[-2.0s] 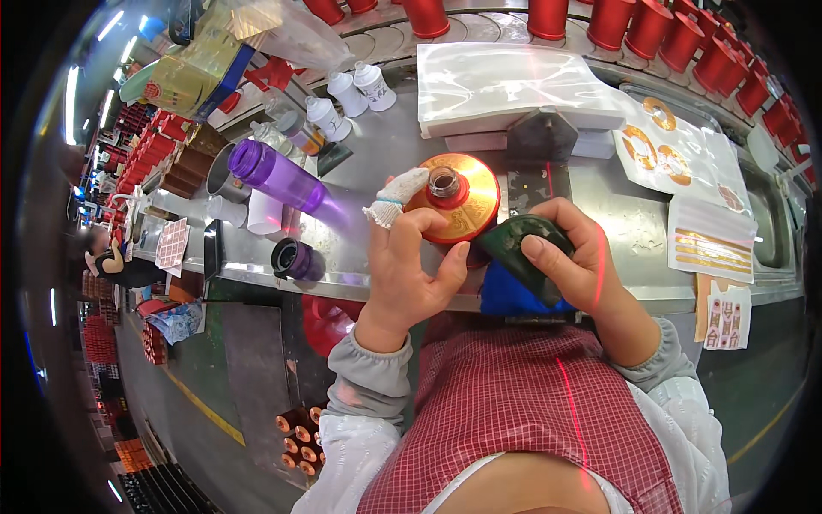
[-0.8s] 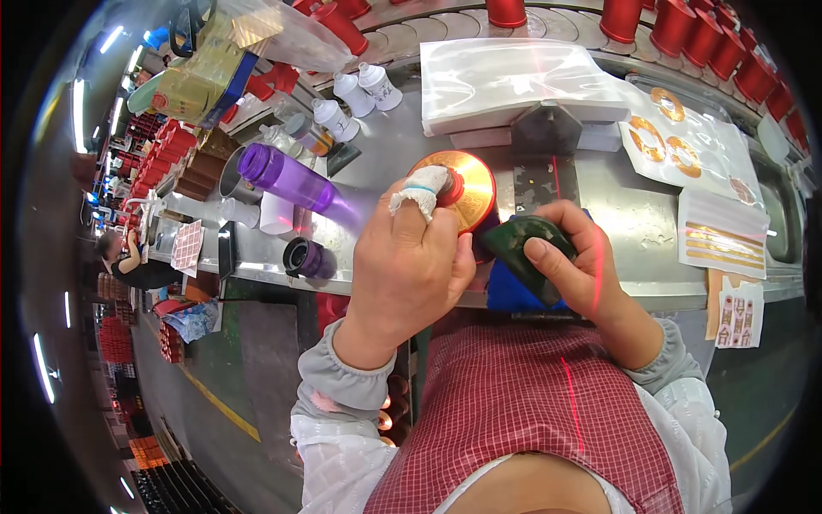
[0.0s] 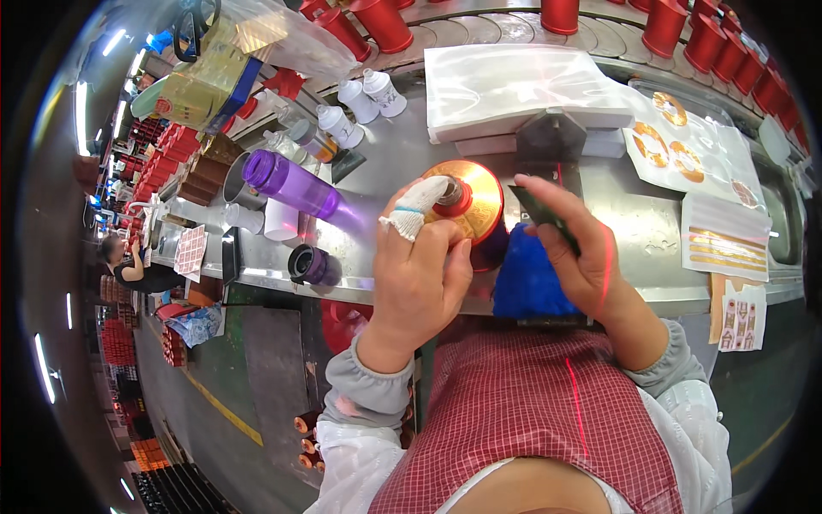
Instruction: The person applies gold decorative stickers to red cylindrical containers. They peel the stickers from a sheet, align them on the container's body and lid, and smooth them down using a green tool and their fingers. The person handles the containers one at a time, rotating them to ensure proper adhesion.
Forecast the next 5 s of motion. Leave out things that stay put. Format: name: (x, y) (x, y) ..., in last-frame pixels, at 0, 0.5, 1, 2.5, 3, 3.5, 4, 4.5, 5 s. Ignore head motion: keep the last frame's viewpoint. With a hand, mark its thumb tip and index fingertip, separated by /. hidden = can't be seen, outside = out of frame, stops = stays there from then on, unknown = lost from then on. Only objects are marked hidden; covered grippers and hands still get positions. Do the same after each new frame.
red cylindrical bottle with gold top: (466, 212) (461, 213) (460, 213) (467, 205) (473, 203) (473, 190) (475, 189) (468, 205) (463, 213)
green scraper: (542, 213) (521, 213) (520, 213) (467, 233) (545, 151) (526, 133) (534, 114) (494, 148) (507, 128)
left hand: (461, 239)/(453, 231) (429, 238)/(420, 213) (452, 232)/(418, 192) (500, 241)/(420, 173) (504, 245)/(423, 159) (508, 221)/(434, 157) (501, 220)/(442, 152) (482, 242)/(447, 161) (477, 245)/(426, 173)
right hand: (540, 230)/(528, 190) (519, 242)/(487, 211) (521, 241)/(487, 213) (509, 248)/(487, 237) (543, 147)/(547, 123) (535, 107)/(529, 81) (523, 110)/(517, 85) (500, 139)/(496, 104) (496, 133)/(500, 103)

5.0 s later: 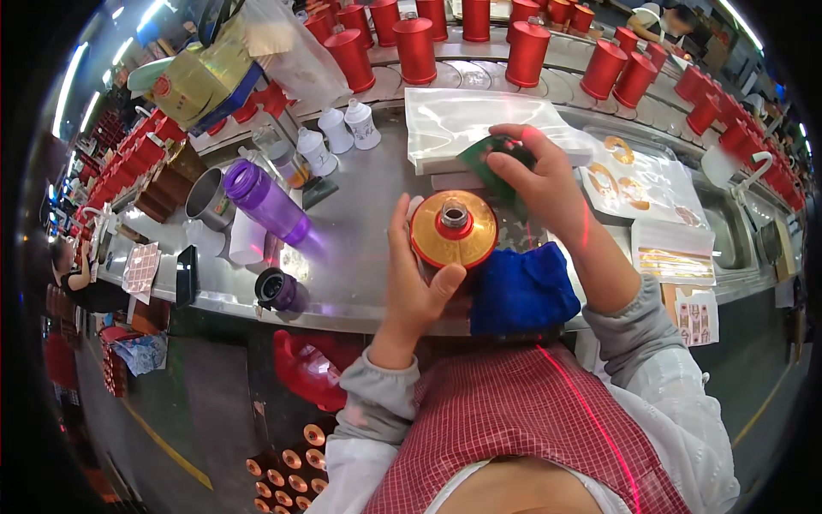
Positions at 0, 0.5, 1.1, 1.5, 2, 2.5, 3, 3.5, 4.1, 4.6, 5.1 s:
red cylindrical bottle with gold top: (453, 234) (455, 237) (460, 230) (465, 226) (460, 226) (462, 222) (460, 223) (464, 219) (466, 221) (460, 233) (458, 234)
green scraper: (493, 162) (468, 184) (483, 181) (489, 179) (499, 162) (485, 176) (492, 166) (496, 162) (482, 154) (458, 175) (463, 161)
left hand: (471, 261)/(416, 198) (469, 256)/(427, 206) (480, 247)/(422, 200) (478, 244)/(431, 199) (477, 242)/(428, 193) (478, 241)/(429, 194) (471, 242)/(432, 188) (476, 237)/(431, 194) (475, 241)/(435, 193) (462, 251)/(435, 201) (465, 249)/(430, 205)
right hand: (485, 165)/(488, 140) (474, 172)/(468, 149) (489, 163)/(483, 143) (490, 161)/(481, 139) (495, 155)/(488, 136) (493, 155)/(484, 136) (489, 161)/(482, 144) (487, 155)/(480, 138) (472, 156)/(464, 140) (455, 171)/(444, 151) (455, 168)/(441, 150)

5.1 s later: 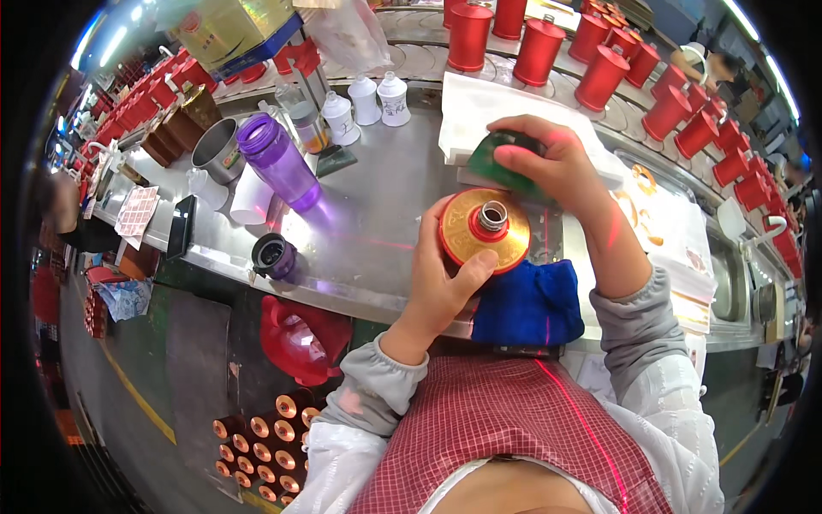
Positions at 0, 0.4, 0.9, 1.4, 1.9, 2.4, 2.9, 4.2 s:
green scraper: (502, 161) (476, 157) (468, 179) (493, 183) (516, 188) (537, 193) (541, 259) hidden
left hand: (489, 252)/(458, 199) (487, 251)/(471, 197) (486, 253)/(474, 194) (488, 270)/(475, 188) (490, 274)/(465, 219) (510, 273)/(441, 178) (501, 280)/(452, 180) (499, 289)/(494, 267)
right hand: (493, 166)/(481, 143) (466, 174)/(449, 152) (472, 166)/(456, 145) (522, 281)/(520, 199) (510, 267)/(520, 197) (549, 184)/(545, 158) (543, 263)/(547, 248) (531, 251)/(517, 204)

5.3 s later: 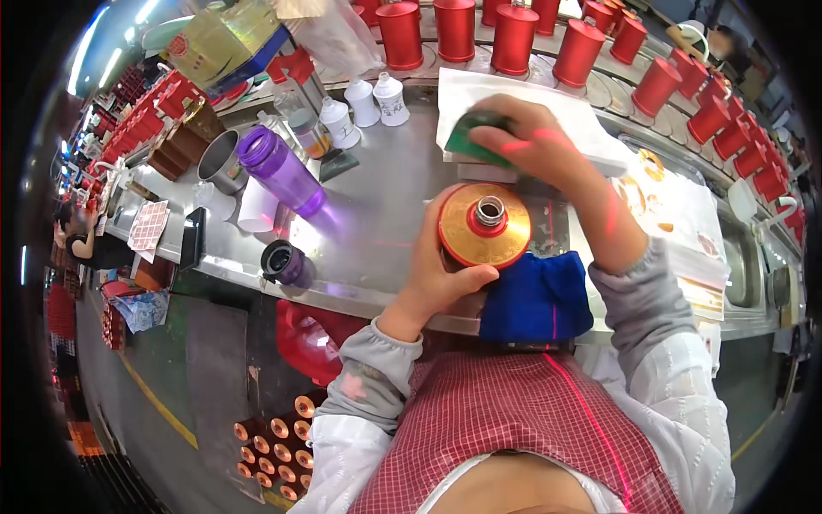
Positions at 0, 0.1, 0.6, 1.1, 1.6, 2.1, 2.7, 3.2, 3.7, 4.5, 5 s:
red cylindrical bottle with gold top: (484, 230) (484, 230) (473, 215) (544, 240) (516, 240) (504, 220) (573, 245) (573, 245) (562, 240) (562, 240) (555, 245)
green scraper: (477, 137) (532, 182) (575, 254) (588, 248) hidden hidden hidden hidden hidden hidden (601, 213)
gold Chinese character decal: hidden hidden (709, 353) (709, 353) (709, 353) (703, 355) (717, 345) (700, 298) (670, 279) (586, 235) (574, 226)
left hand: (502, 276)/(461, 186) (500, 280)/(458, 186) (495, 228)/(476, 176) (565, 200)/(558, 204) (526, 200)/(526, 199) (514, 195)/(499, 182) (672, 358)/(671, 356) (676, 308)/(677, 299) (568, 327)/(548, 245) (562, 276)/(525, 204) (567, 238)/(524, 193)
right hand: (477, 137)/(473, 118) (527, 188)/(529, 162) (573, 262)/(578, 211) (586, 263)/(584, 218) (713, 309)/(716, 305) (704, 367)/(695, 366) (711, 349)/(706, 350) (691, 295)/(693, 291) (671, 165)/(675, 164) (571, 217)/(584, 210) (573, 211)/(586, 194)

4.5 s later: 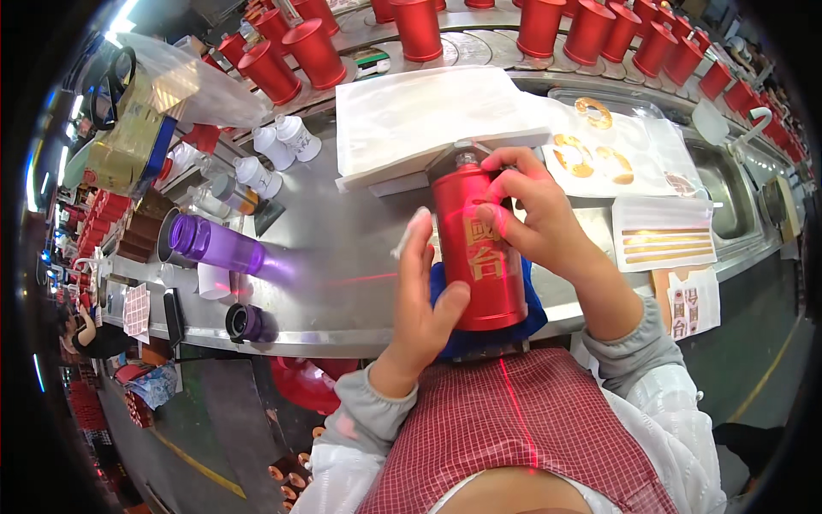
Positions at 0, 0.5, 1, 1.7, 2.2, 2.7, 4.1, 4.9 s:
red cylindrical bottle with gold top: (478, 244) (478, 247) (477, 248) (483, 256) (484, 267) (482, 266) (477, 247) (476, 248)
green scraper: hidden (522, 197) (524, 200) (533, 227) (536, 238) (535, 233) (524, 220) (546, 212)
gold Chinese character decal: (484, 244) (480, 231) (481, 230) (488, 257) (489, 267) (493, 265) (479, 227) (479, 226)
left hand: (481, 287)/(428, 215) (483, 240)/(436, 197) (470, 237)/(431, 200) (469, 266)/(422, 209) (482, 281)/(423, 213) (484, 277)/(421, 210) (476, 249)/(429, 198) (475, 246)/(429, 199)
right hand: (479, 217)/(495, 204) (486, 207)/(501, 180) (489, 215)/(506, 190) (508, 253)/(522, 218) (500, 276)/(525, 224) (498, 264)/(521, 220) (495, 249)/(506, 190) (509, 240)/(524, 178)

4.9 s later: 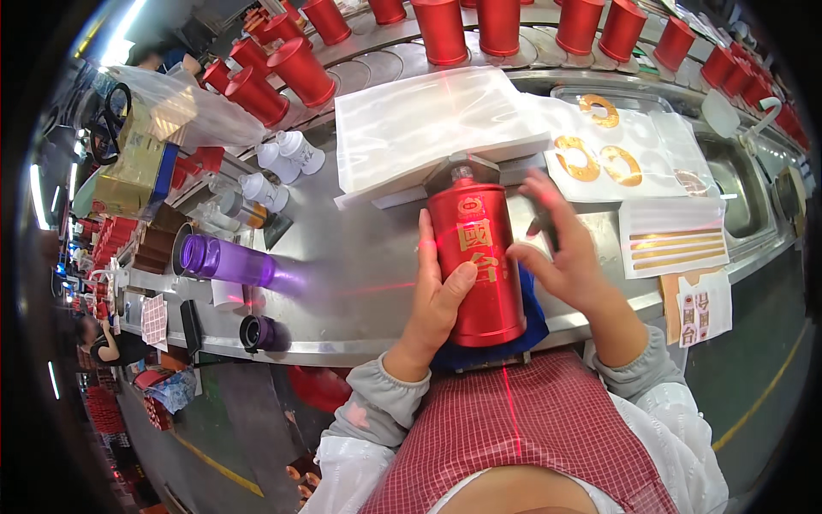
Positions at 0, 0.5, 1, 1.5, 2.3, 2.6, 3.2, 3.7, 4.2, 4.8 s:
green scraper: (545, 225) (529, 166) (475, 252) (491, 299) (567, 134) hidden hidden hidden hidden (737, 346)
translucent white cover sheet: (437, 125) (437, 125) (437, 125) (437, 125) (428, 135) (424, 136) (428, 153) (478, 106) (451, 53) (771, 346)
stack of gold band decal sheets: (439, 137) (439, 137) (439, 137) (439, 137) (429, 146) (421, 148) (414, 167) (407, 147) (451, 123) (451, 123)
left hand: (472, 262)/(429, 212) (482, 307)/(451, 239) (446, 241)/(437, 176) (453, 332)/(439, 268) (367, 224)/(364, 214) (369, 213)/(370, 200) (378, 211)/(378, 200) (394, 158)/(403, 126) (409, 81)/(416, 81) (652, 239)/(637, 167)
right hand: (507, 254)/(522, 189) (522, 193)/(521, 174) (493, 255)/(492, 236) (527, 307)/(521, 295) (573, 158)/(544, 154) (537, 119)/(503, 116) (368, 144)/(364, 147) (530, 98)/(521, 95) (574, 108)/(566, 97) (756, 344)/(750, 323)

